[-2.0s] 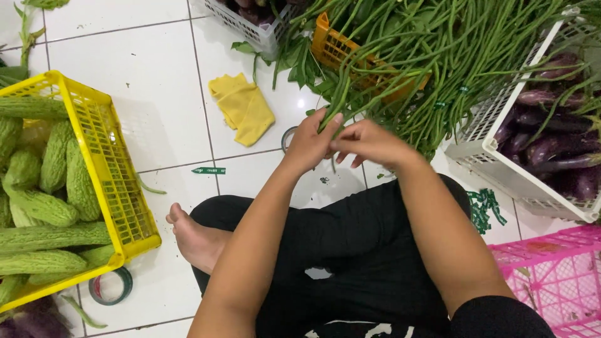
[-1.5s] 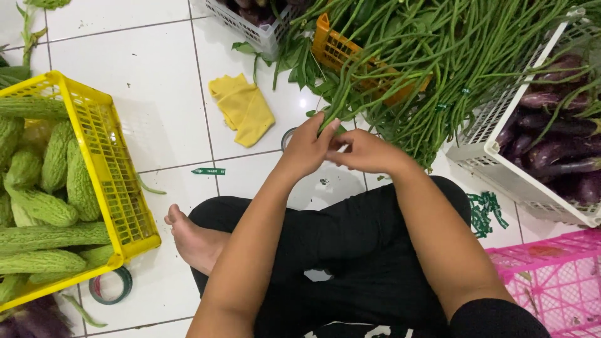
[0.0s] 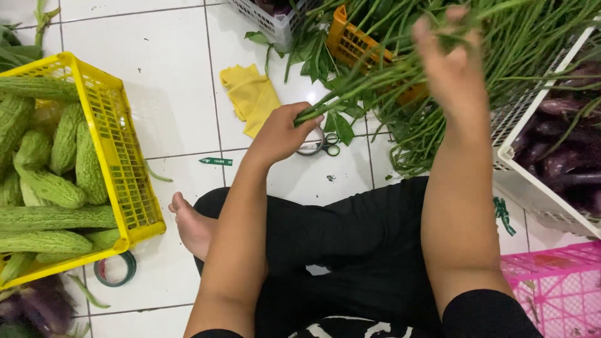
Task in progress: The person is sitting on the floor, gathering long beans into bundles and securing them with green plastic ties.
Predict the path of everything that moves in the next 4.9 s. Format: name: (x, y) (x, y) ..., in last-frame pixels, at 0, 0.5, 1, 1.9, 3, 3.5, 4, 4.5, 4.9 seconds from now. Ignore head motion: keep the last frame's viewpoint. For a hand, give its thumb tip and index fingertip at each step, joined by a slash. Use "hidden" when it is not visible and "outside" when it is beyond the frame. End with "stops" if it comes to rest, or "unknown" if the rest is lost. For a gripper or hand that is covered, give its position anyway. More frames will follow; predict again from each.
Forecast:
bundle of long green beans: (371, 84) (364, 88) (361, 82) (368, 102) (334, 84) (336, 83) (342, 83) stops
roll of green tape: (310, 141) (310, 141) (310, 141) hidden (317, 137) (318, 124) (320, 121) (324, 113) (323, 127)
left hand: (318, 122)/(315, 127) (321, 113)/(316, 124) (324, 107)/(314, 105) (331, 134)/(326, 136) (295, 102)/(296, 114) (308, 113)/(307, 117) (308, 113)/(310, 116) (306, 118)/(310, 117) (310, 112)/(311, 106)
right hand: (422, 35)/(455, 17) (395, 103)/(401, 108) (403, 87)/(396, 94) (409, 63)/(390, 61) (320, 142)/(331, 131) (319, 141)/(328, 131) (317, 123)/(322, 112) (320, 118)/(319, 108) (329, 117)/(324, 118)

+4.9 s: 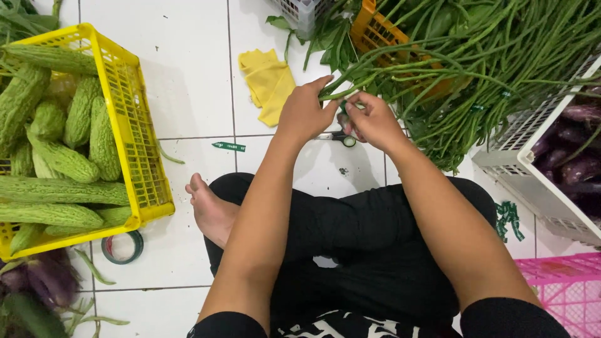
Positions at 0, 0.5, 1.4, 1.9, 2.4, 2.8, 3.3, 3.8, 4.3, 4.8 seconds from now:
bundle of long green beans: (366, 72) (366, 75) (364, 72) (363, 70) (363, 70) (360, 67) (362, 65) (368, 70) (364, 69) (390, 62)
roll of green tape: (346, 116) (352, 118) (355, 129) (354, 133) (351, 133) (346, 125) (345, 115) (335, 94) (331, 80) (337, 85)
left hand: (331, 101)/(333, 94) (331, 105)/(331, 113) (337, 100)/(333, 114) (338, 106)/(335, 112) (339, 92)/(335, 108) (338, 89)/(331, 106) (338, 86)/(334, 112) (337, 87)/(343, 116) (332, 85)/(339, 90) (351, 111)/(348, 97)
right hand: (349, 107)/(344, 108) (355, 99)/(351, 101) (354, 104)/(351, 107) (349, 104)/(345, 108) (351, 102)/(343, 106) (352, 112)/(346, 110) (349, 106)/(340, 111) (353, 100)/(345, 111) (346, 101)/(346, 99) (346, 83)/(354, 89)

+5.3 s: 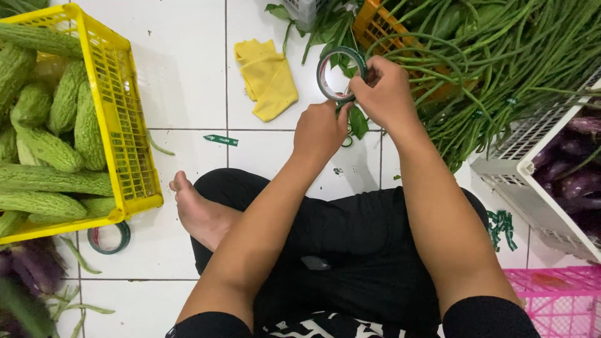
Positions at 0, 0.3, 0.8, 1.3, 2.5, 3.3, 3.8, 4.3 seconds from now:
bundle of long green beans: (399, 56) (398, 51) (388, 53) (369, 58) (369, 64) (369, 72) (374, 73) (374, 78)
roll of green tape: (341, 74) (352, 69) (367, 84) (359, 105) (345, 115) (330, 118) (328, 118) (325, 121)
small scissors: (347, 140) (347, 140) (347, 140) (347, 140) (347, 140) (339, 136) (349, 139) (358, 146)
left hand: (347, 108)/(335, 114) (348, 105)/(341, 116) (350, 101)/(351, 104) (339, 83)/(345, 83) (341, 90)/(341, 88) (334, 94)/(334, 90) (334, 96)/(334, 93) (329, 100)/(332, 96)
right hand: (358, 80)/(360, 83) (361, 80)/(366, 77) (375, 102)/(379, 94) (368, 124)/(365, 122) (339, 110)/(341, 118) (354, 135)/(348, 129) (358, 145)/(361, 140) (367, 163)/(365, 145)

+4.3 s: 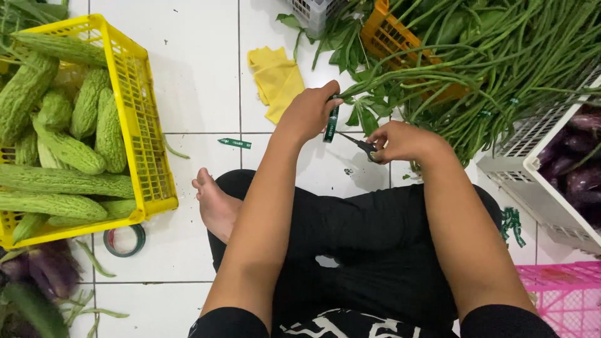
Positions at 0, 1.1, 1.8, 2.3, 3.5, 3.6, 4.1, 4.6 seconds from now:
bundle of long green beans: (378, 79) (384, 86) (378, 76) (376, 71) (364, 61) stops
roll of green tape: (332, 122) (336, 128) (335, 124) (334, 119) (343, 115) (344, 115) (337, 126) (329, 153)
small scissors: (364, 146) (368, 108) (368, 113) (363, 136) (358, 136) stops
left hand: (336, 101)/(338, 97) (342, 109)/(346, 103) (336, 95)/(339, 99) (334, 91)/(336, 97) (330, 80)/(335, 85) (329, 80)/(334, 84) (328, 76)/(330, 82) (328, 75)/(328, 75)
right hand: (373, 163)/(371, 145) (381, 127)/(380, 105) (384, 118)/(379, 108) (390, 138)/(382, 134) (349, 100)/(343, 100) (350, 101)/(342, 101) (348, 114)/(346, 109) (337, 134)/(335, 127)

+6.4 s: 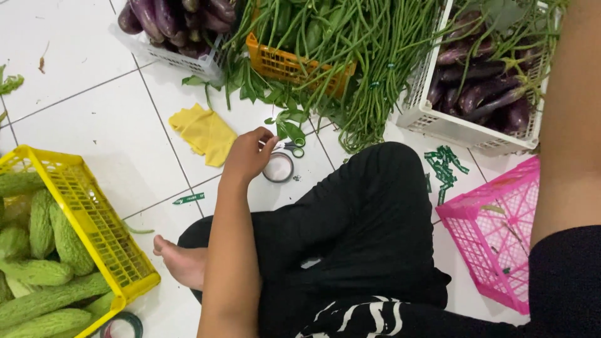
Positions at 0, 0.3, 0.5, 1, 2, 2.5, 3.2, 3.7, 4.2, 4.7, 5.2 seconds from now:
small bunch of long green beans: hidden hidden hidden hidden hidden hidden outside (308, 99) (298, 84) (326, 97) (226, 59)
left hand: (274, 141)/(271, 141) (276, 141)/(273, 142) (275, 142)/(273, 142) (279, 143)/(274, 143) (279, 130)/(277, 122) (287, 3)/outside outside (303, 147)/(308, 150) (286, 124)/(294, 118) (285, 131)/(295, 133) (248, 115)/(253, 106)

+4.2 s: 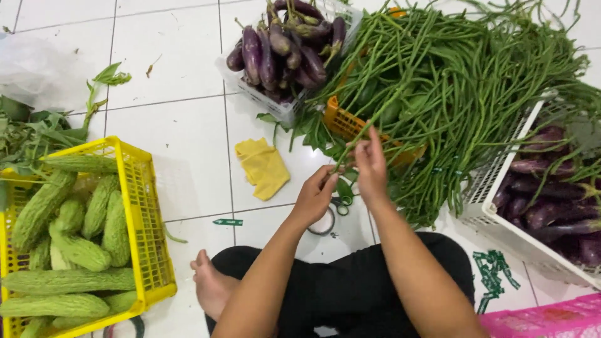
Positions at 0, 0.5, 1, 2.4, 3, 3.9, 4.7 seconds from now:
small bunch of long green beans: (355, 143) (379, 163) (299, 106) (308, 132) stops
left hand: (334, 176)/(343, 172) (332, 185)/(340, 188) (302, 158)/(308, 150) (291, 152)/(307, 156) stops
right hand: (361, 147)/(372, 128) (420, 128)/(428, 112) (366, 112)/(366, 109) (294, 203)/(298, 207) (308, 177)/(309, 177) (294, 162)/(291, 160) (370, 65)/(372, 63)

